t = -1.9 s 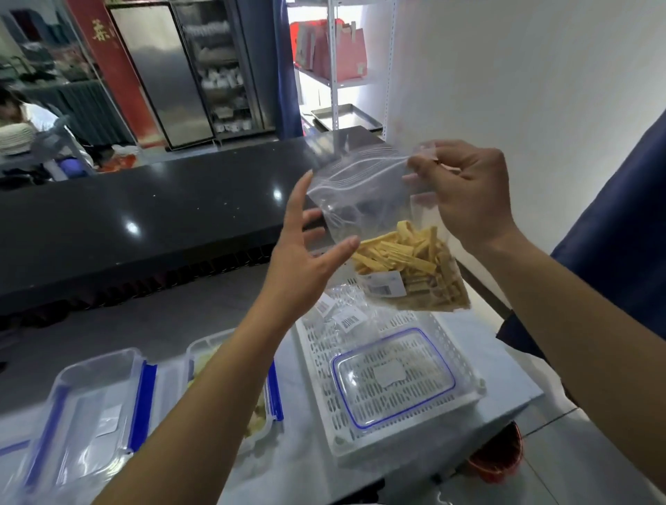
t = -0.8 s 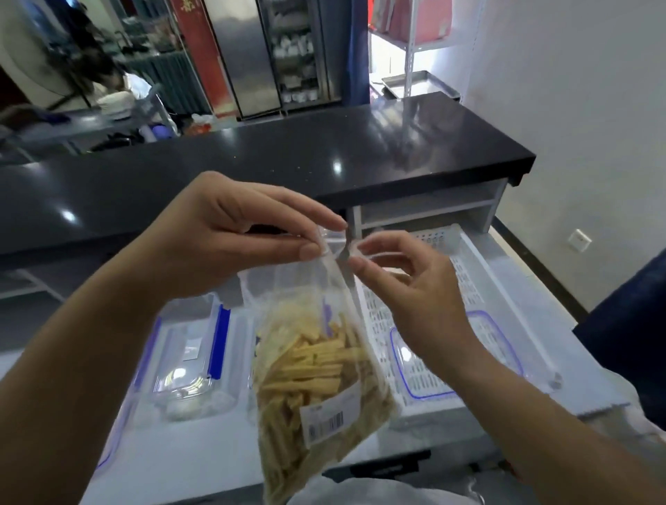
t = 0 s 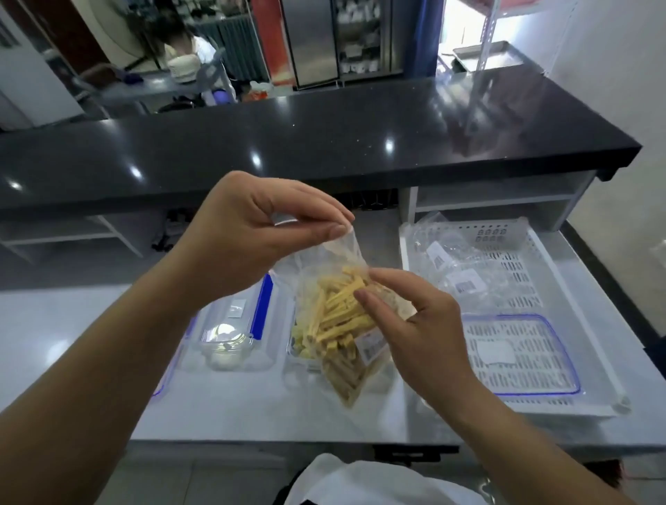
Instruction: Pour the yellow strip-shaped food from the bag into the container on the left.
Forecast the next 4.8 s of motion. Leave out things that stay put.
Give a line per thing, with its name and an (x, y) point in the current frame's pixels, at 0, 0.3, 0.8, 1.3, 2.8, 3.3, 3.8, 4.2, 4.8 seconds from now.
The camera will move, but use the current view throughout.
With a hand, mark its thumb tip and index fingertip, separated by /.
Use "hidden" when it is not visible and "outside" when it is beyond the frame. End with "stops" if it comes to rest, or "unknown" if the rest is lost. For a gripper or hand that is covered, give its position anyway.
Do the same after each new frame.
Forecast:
clear zip bag with barcode label: (335, 312) (319, 335) (352, 335) (359, 320) (359, 321) (355, 323) (352, 323) (357, 334) (299, 295)
yellow food strips: (343, 333) (322, 353) (365, 358) (369, 339) (367, 335) (364, 341) (360, 340) (368, 348) (310, 325)
clear lid with blue rim: (505, 354) (505, 354) (505, 354) (505, 354) (505, 354) (505, 354) (500, 339) (484, 327) (492, 324)
crumpled empty plastic bag: (437, 250) (437, 250) (437, 250) (469, 252) (440, 255) stops
crumpled empty plastic bag: (470, 281) (470, 281) (470, 281) (500, 265) (496, 255) (483, 265) stops
left hand: (339, 229)/(351, 215) (335, 243)/(344, 232) (351, 281)/(363, 252) (358, 268)/(374, 212) (353, 270)/(369, 229) (351, 273)/(369, 232) (349, 274)/(369, 233) (350, 282)/(371, 253) (301, 220)/(320, 184)
right hand: (361, 290)/(360, 273) (352, 298)/(348, 285) (368, 300)/(361, 293) (456, 281)/(481, 250) (440, 259)/(446, 238) (454, 296)/(453, 283) (460, 289)/(451, 284) (479, 278)/(471, 278) (385, 296)/(380, 280)

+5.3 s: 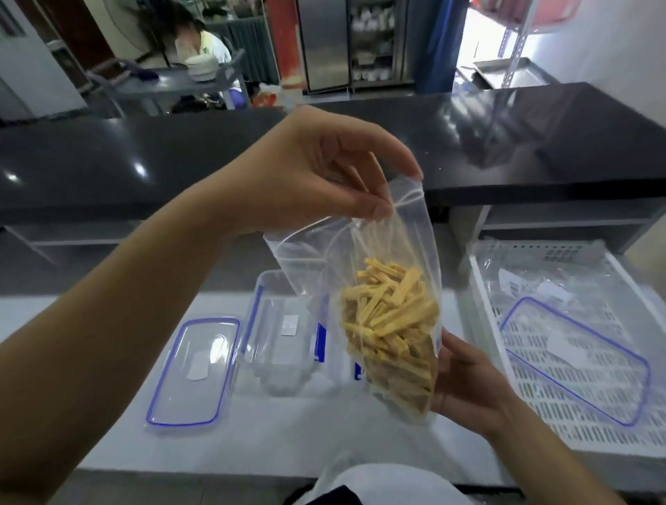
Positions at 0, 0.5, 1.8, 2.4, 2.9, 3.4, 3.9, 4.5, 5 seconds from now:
clear zip bag with barcode label: (377, 297) (326, 334) (323, 325) (325, 313) (321, 316) (330, 312) (329, 310) (322, 311) (318, 308)
yellow food strips: (390, 331) (334, 346) (331, 331) (336, 317) (331, 317) (339, 315) (336, 312) (330, 314) (323, 312)
left hand: (386, 216)/(415, 170) (271, 259)/(282, 253) (259, 275)/(268, 265) (252, 277)/(254, 266) (251, 281)/(250, 268) (257, 285)/(259, 275) (257, 285)/(259, 277) (257, 289)/(259, 279) (252, 284)/(249, 275)
right hand: (428, 335)/(390, 333) (367, 366)/(371, 357) (365, 335)/(380, 329) (372, 320)/(384, 313) (368, 323)/(380, 315) (374, 318)/(388, 308) (375, 312)/(387, 304) (371, 311)/(380, 303) (360, 309)/(378, 302)

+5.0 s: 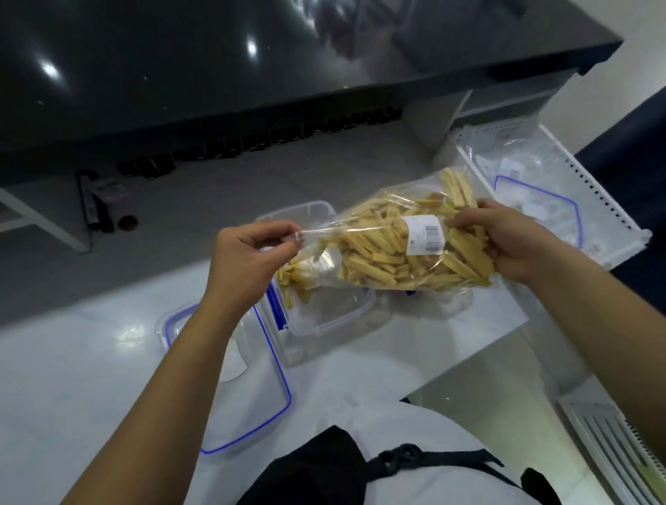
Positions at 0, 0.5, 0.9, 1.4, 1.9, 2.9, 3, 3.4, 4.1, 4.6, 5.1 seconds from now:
clear zip bag with barcode label: (404, 237) (398, 233) (395, 229) (394, 226) (400, 217) (408, 210) (412, 204) (410, 204) (420, 188) (424, 190) (442, 210)
yellow food strips: (414, 239) (403, 238) (396, 235) (393, 235) (392, 231) (397, 231) (397, 228) (379, 236) (351, 250) (331, 273) (331, 290)
left hand: (302, 237)/(303, 225) (298, 238)/(303, 229) (295, 236)/(298, 225) (295, 235)/(298, 224) (299, 231)/(301, 220) (304, 231)/(310, 219) (305, 231)/(310, 220) (305, 224)/(308, 212) (309, 222)/(313, 210) (312, 217)/(316, 204) (332, 252)/(335, 240)
right hand: (442, 224)/(446, 212) (443, 215)/(444, 203) (442, 211)/(443, 200) (443, 208)/(444, 197) (446, 203)/(448, 187) (456, 201)/(457, 180) (460, 197)/(462, 173) (463, 194)/(465, 172) (468, 176)/(473, 149) (477, 183)/(480, 159) (495, 198)/(494, 173)

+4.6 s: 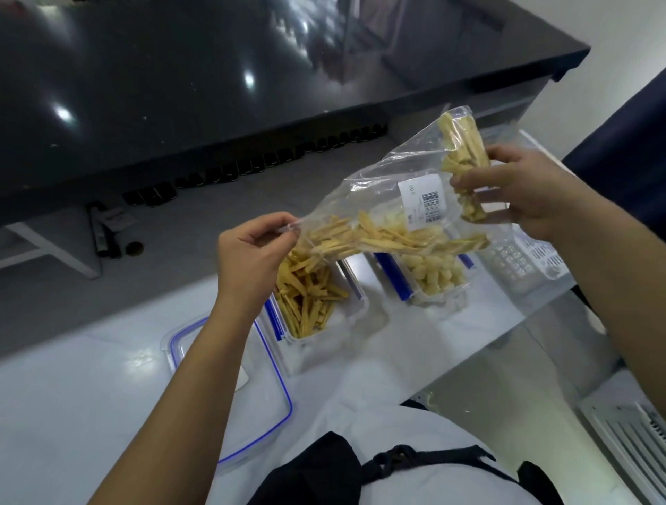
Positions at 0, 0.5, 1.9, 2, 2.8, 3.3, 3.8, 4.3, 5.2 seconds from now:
clear zip bag with barcode label: (401, 198) (419, 215) (429, 223) (433, 229) (417, 217) (408, 207) (395, 210) (388, 252) (401, 208)
yellow food strips: (317, 279) (321, 296) stops
left hand: (299, 229)/(301, 218) (319, 260)/(321, 250) (335, 222)/(341, 211) (339, 227)/(343, 218) (313, 219)/(319, 208) (302, 227)/(304, 217) (296, 238)/(299, 226) (294, 241)/(300, 231) (295, 248)/(298, 240)
right hand: (449, 188)/(452, 166) (468, 200)/(467, 178) (491, 217)/(493, 198) (492, 221)/(492, 203) (474, 211)/(479, 190) (459, 198)/(466, 173) (449, 210)/(455, 181) (448, 214)/(447, 208) (460, 133)/(462, 129)

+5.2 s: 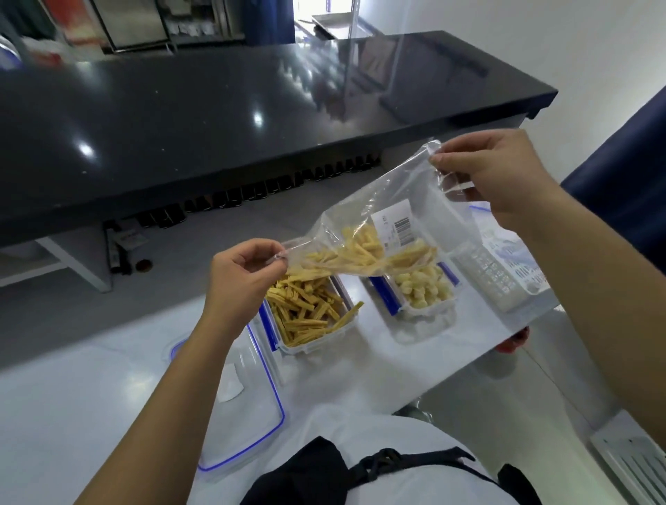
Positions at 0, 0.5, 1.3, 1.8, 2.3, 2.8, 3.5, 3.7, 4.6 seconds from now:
clear zip bag with barcode label: (380, 224) (391, 242) (383, 257) (384, 245) (380, 248) (370, 233) (366, 242) (362, 244) (340, 197)
left hand: (287, 260)/(290, 252) (294, 278)/(296, 270) (281, 293)/(287, 286) (287, 287)/(288, 281) (293, 294)/(298, 286) (271, 258)/(274, 251) (267, 267)/(270, 257) (270, 267)/(272, 259) (262, 261)/(263, 251)
right hand: (428, 160)/(429, 157) (446, 163)/(445, 161) (440, 174)/(440, 173) (435, 160)/(436, 155) (416, 170)/(417, 165) (425, 165)/(421, 160) (433, 247)/(432, 237) (426, 260)/(428, 257) (383, 170)/(380, 169)

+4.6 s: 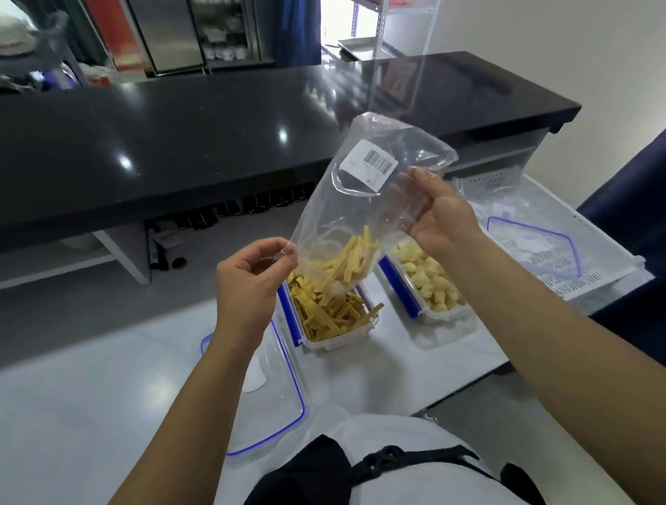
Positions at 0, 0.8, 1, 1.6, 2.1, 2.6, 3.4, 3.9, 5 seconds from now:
clear zip bag with barcode label: (366, 198) (354, 189) (354, 195) (344, 179) (343, 163) (349, 153) (349, 181) (363, 166) (528, 234)
left hand: (293, 254)/(294, 244) (294, 256)/(296, 247) (294, 262)/(296, 252) (285, 241)/(286, 231) (281, 232)/(281, 221) (282, 223)/(283, 211) (282, 240)/(282, 231) (282, 228)/(282, 220) (446, 244)/(451, 230)
right hand: (407, 174)/(404, 173) (385, 164)/(381, 164) (385, 169)/(381, 169) (376, 147)/(372, 145) (376, 135)/(373, 135) (383, 125)/(381, 124) (386, 175)/(380, 174) (402, 168)/(397, 164) (549, 267)/(552, 261)

